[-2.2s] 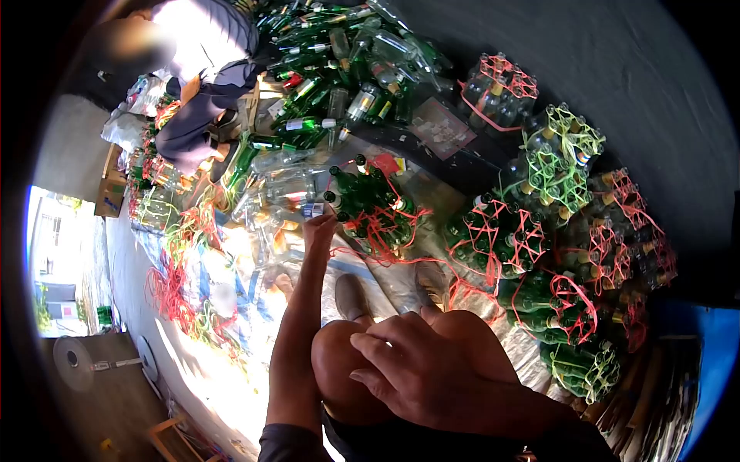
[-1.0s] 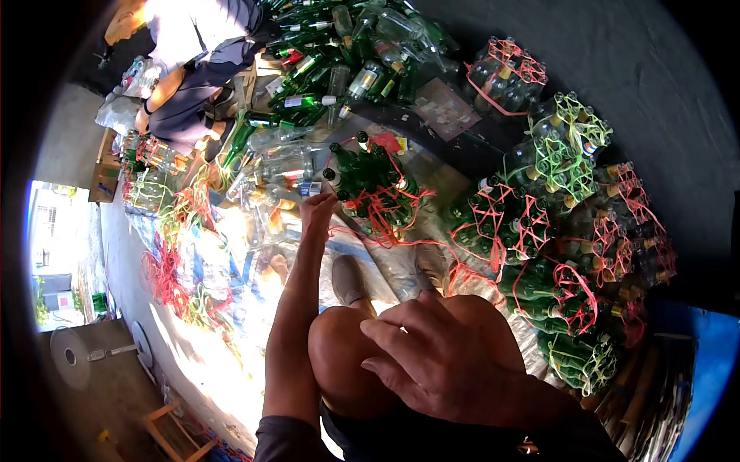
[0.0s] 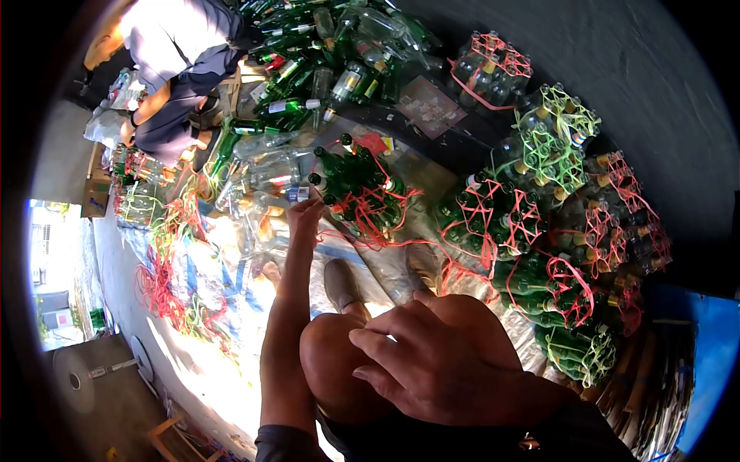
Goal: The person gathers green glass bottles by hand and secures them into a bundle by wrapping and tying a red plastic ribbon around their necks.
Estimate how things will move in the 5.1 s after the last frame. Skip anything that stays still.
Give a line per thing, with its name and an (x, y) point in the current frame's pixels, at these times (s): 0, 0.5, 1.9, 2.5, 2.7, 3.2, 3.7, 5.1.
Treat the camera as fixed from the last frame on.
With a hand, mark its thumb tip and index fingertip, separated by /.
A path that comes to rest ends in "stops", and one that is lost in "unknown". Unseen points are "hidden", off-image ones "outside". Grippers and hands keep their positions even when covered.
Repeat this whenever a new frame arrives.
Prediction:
bundle of green glass bottles: (360, 188) (360, 188) (352, 186) (351, 185) (351, 187) (353, 185) (349, 184) (336, 179)
left hand: (323, 199)/(323, 198) (326, 202)/(320, 196) (322, 199)/(323, 202) (324, 202)/(326, 198) (327, 207)/(329, 203) (350, 216)/(351, 214) (348, 218)/(350, 213) (343, 209)/(346, 209)
right hand: (363, 379)/(356, 336) (364, 376)/(356, 337) (369, 219)/(370, 199) (377, 210)/(374, 194) (382, 207)/(378, 191) (395, 186)/(385, 172) (397, 178)/(377, 169) (352, 204)/(345, 208)

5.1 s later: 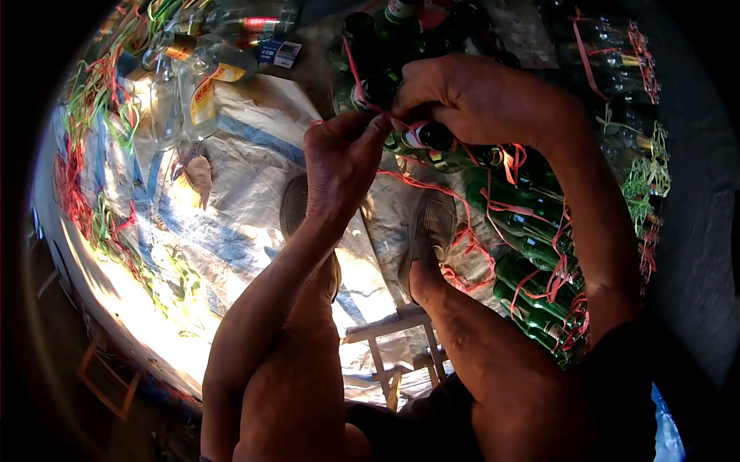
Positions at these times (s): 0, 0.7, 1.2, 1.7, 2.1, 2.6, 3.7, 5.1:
red plastic ribbon: (391, 119) (407, 115) (420, 102) (422, 94) (422, 90) (423, 85) (398, 93) (393, 80)
left hand: (390, 118)/(388, 116) (399, 114)/(397, 120) (403, 115)/(401, 120) (403, 115)/(403, 111) (402, 113)/(403, 109) (406, 107)/(409, 100) (383, 109)/(384, 103) (368, 41)/(360, 41)
right hand: (423, 121)/(401, 122) (451, 106)/(448, 94) (473, 69)/(486, 62) (469, 46)/(474, 37) (463, 33)/(457, 18) (463, 18)/(463, 20) (427, 109)/(447, 72) (408, 114)/(412, 102)

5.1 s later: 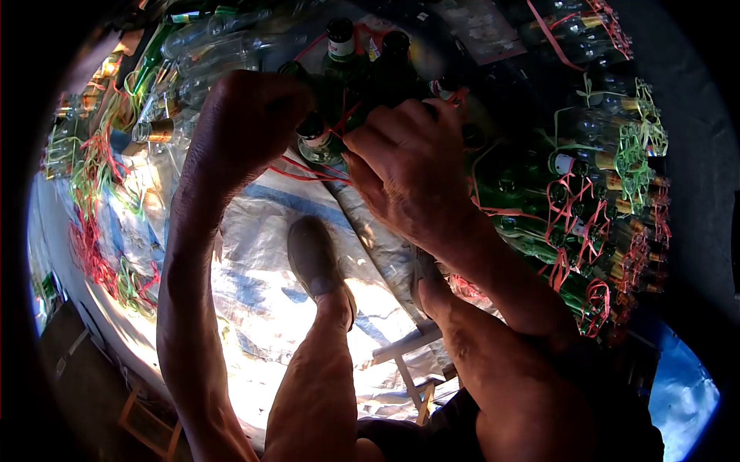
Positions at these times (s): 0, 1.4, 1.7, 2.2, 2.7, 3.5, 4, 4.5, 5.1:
bundle of green glass bottles: (376, 92) (384, 109) (376, 112) (382, 105) (375, 90) (364, 88) stops
red plastic ribbon: (338, 129) (337, 137) (339, 155) (353, 175) (348, 137) (319, 142) (317, 137) (319, 134) (329, 120)
left hand: (303, 102)/(299, 101) (293, 120)/(298, 121) (294, 148)/(297, 151) (333, 178)/(333, 175) (313, 142)/(315, 140) (313, 143)/(317, 138) (312, 131)/(315, 149) (313, 130)/(321, 144) (314, 130)/(323, 126)
right hand: (357, 158)/(353, 148) (469, 148)/(466, 110) (479, 131)/(470, 100) (474, 75)/(455, 44) (485, 69)/(458, 35) (343, 121)/(322, 124) (342, 121)/(318, 124) (340, 114)/(349, 105) (380, 65)/(395, 63)

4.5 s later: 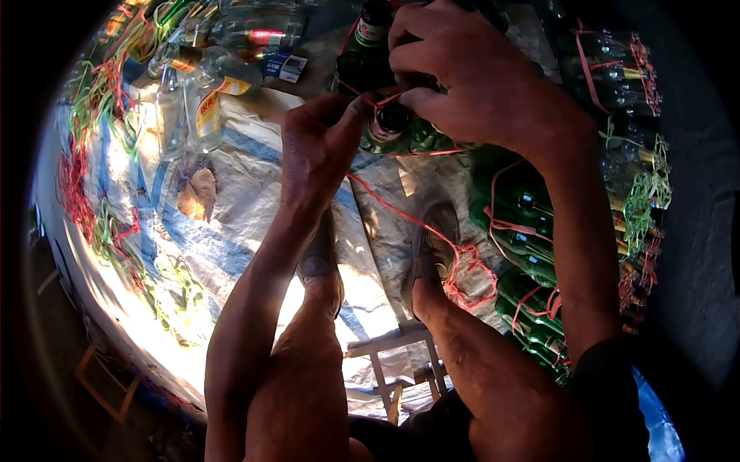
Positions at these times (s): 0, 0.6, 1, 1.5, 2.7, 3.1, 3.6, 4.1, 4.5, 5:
bundle of green glass bottles: (393, 72) (393, 72) (393, 72) (393, 72) (393, 72) (393, 72) (393, 72) (393, 72) (393, 72) (446, 74)
red plastic ribbon: (379, 102) (394, 91) (395, 88) (391, 86) (379, 92) (385, 88) (379, 80) (363, 83) (369, 84) (372, 85)
left hand: (369, 97)/(368, 115) (374, 96)/(379, 96) (375, 97)/(382, 93) (377, 93)/(386, 95) (342, 91)/(336, 88) (335, 78)/(331, 77) (371, 31)/(358, 34) (351, 33)/(349, 35) (345, 41)/(340, 47) (342, 43)/(341, 56)
right hand: (419, 87)/(430, 82) (467, 55)/(484, 58) (453, 53)/(454, 42) (441, 38)/(444, 31) (453, 115)/(458, 90) (451, 117)/(456, 92) (449, 120)/(450, 95) (449, 126)/(449, 101) (467, 136)/(486, 97) (430, 128)/(457, 97)

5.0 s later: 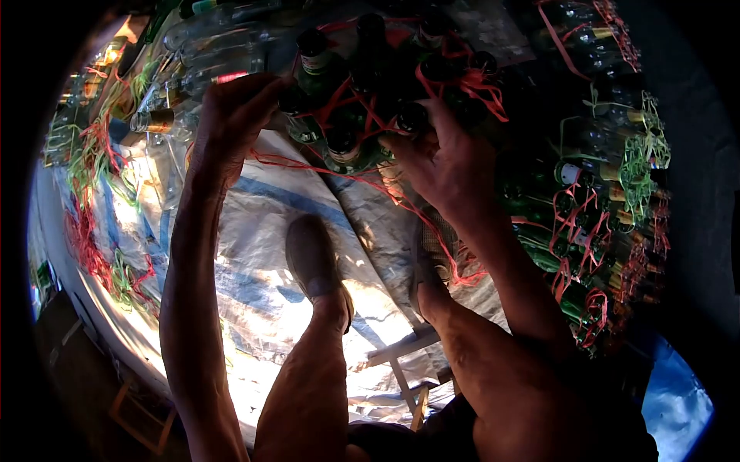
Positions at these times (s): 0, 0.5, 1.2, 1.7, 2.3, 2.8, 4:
bundle of green glass bottles: (384, 88) (383, 94) (398, 99) (382, 81) (341, 91) stops
red plastic ribbon: (324, 113) (357, 151) (374, 179) (349, 160) (336, 154) (340, 147) (347, 137)
left hand: (284, 83)/(289, 93) (307, 142)/(311, 141) (368, 172)/(366, 174) (330, 151)/(333, 153) (327, 156)/(330, 150) (334, 145)/(338, 137) (340, 135)/(347, 132)
right hand: (385, 142)/(406, 106) (429, 134)/(424, 101) (454, 101)/(434, 60) (437, 91)/(419, 50) (375, 110)/(347, 106) (361, 132)/(340, 133) (388, 111)/(404, 113)

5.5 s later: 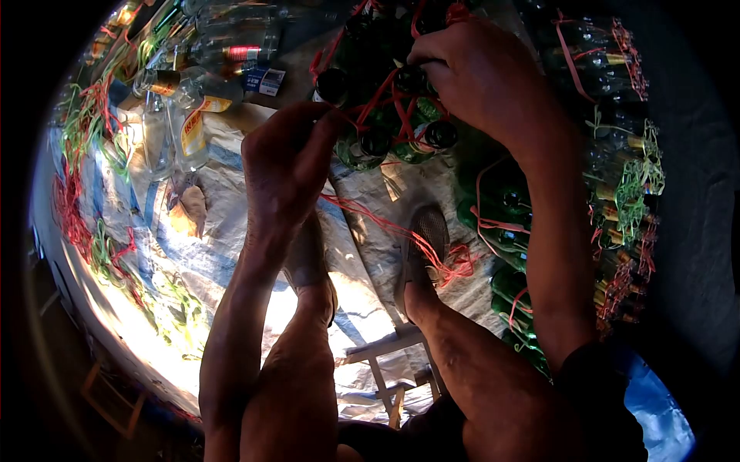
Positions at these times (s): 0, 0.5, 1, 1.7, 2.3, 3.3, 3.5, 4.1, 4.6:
bundle of green glass bottles: (395, 75) (395, 75) (404, 69) (410, 80) (423, 90) (426, 100) stops
red plastic ribbon: (368, 113) (362, 110) (362, 109) (358, 141) (376, 145) (381, 171) (378, 168) (371, 164) (371, 162)
left hand: (336, 118)/(335, 115) (325, 108)/(314, 71) (322, 110)/(319, 74) (348, 149)/(344, 112) (387, 180)/(383, 151) (392, 118)/(381, 122) (384, 126)/(376, 126) (365, 146)/(362, 148) (363, 154)/(359, 148)
right hand: (428, 62)/(421, 50) (415, 156)/(434, 112) (409, 151)/(431, 112) (462, 142)/(463, 110) (501, 141)/(491, 101) (433, 162)/(446, 99) stops

